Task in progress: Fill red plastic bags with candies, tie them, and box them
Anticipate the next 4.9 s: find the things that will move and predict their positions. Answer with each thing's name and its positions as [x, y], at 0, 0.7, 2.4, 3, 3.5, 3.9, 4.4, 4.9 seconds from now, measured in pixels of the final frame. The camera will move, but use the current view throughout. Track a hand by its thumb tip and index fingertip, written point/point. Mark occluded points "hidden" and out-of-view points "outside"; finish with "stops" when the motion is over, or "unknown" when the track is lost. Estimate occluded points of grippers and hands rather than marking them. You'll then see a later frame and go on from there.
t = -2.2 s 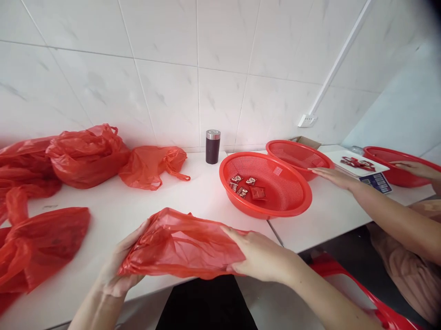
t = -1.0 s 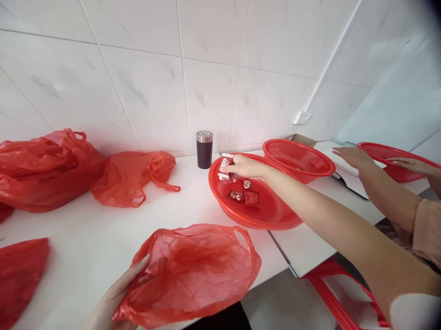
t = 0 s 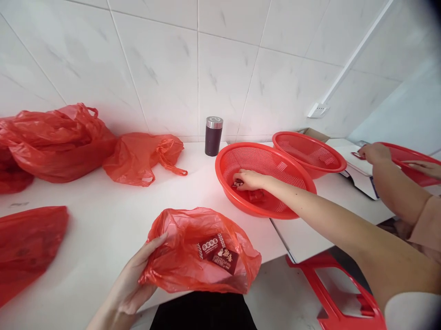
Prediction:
red plastic bag: [201, 252] [199, 249] [189, 328] [159, 306] [116, 280] [134, 261] [151, 263] [160, 313]
handful of red wrapped candies: [241, 185] [238, 160] hidden hidden hidden hidden hidden hidden
left hand: [171, 240]/[174, 232] [168, 237]/[172, 231] [3, 191]/[32, 200] [40, 204]/[56, 215] unknown
right hand: [238, 190]/[235, 183] [232, 161]/[230, 153] [281, 185]/[268, 190] [224, 252]/[214, 194] [185, 275]/[158, 246] [213, 230]/[178, 222] [249, 160]/[247, 162] [127, 153]/[123, 143]

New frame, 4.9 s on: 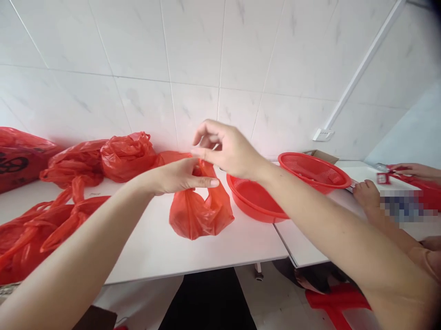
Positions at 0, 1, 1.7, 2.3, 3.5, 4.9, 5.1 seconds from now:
red plastic bag: [201, 209] [206, 220] [194, 233] [192, 234] [189, 223] [175, 219] [150, 216]
right hand: [198, 150]/[198, 147] [209, 185]/[201, 184] [229, 210]/[234, 222] [213, 212]/[219, 211] [209, 201]/[210, 202] [212, 198]/[216, 197] [208, 202]/[211, 200]

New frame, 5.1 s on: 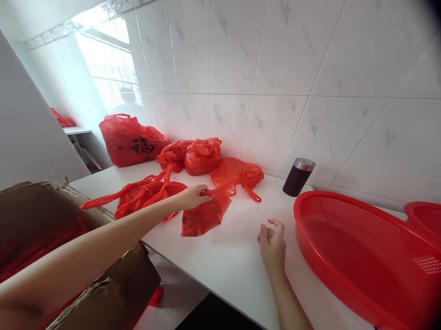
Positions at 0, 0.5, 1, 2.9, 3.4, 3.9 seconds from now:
red plastic bag: [205, 214] [179, 208] [180, 207] hidden hidden outside
left hand: [212, 197]/[207, 199] [174, 185]/[173, 183] [180, 191]/[177, 190] unknown
right hand: [263, 225]/[266, 224] [259, 227]/[261, 228] [261, 227]/[261, 229] [169, 238]/[171, 238] [170, 239]/[171, 240] [170, 240]/[170, 241]

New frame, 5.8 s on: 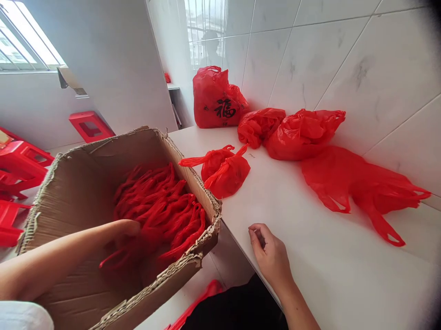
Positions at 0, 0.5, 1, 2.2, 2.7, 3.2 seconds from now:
tied red candy bag: [229, 176] [229, 176] [229, 176] [141, 253] [133, 273] hidden

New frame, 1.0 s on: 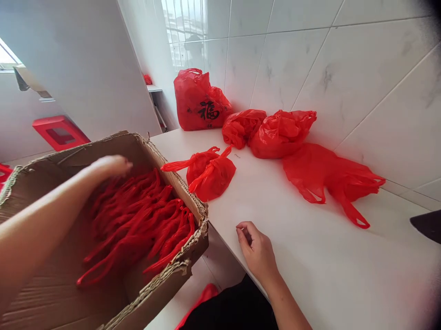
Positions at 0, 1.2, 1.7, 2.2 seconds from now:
tied red candy bag: [215, 178] [126, 268] [118, 291] hidden

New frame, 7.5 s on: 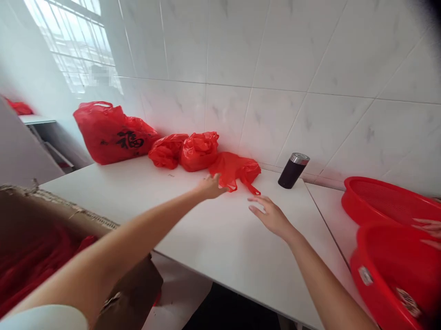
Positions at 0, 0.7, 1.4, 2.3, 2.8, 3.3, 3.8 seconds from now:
red plastic bag: [245, 171] [253, 217] [262, 239] [271, 239] [241, 245] [256, 254] [248, 245]
left hand: [228, 189]/[220, 175] [246, 195]/[242, 193] [231, 231]/[233, 232] [233, 213]/[231, 210] unknown
right hand: [252, 206]/[248, 200] [268, 250]/[263, 254] [297, 237]/[290, 229] [282, 211]/[274, 190] [270, 263]/[260, 243] [264, 261]/[259, 247] [281, 273]/[278, 273]

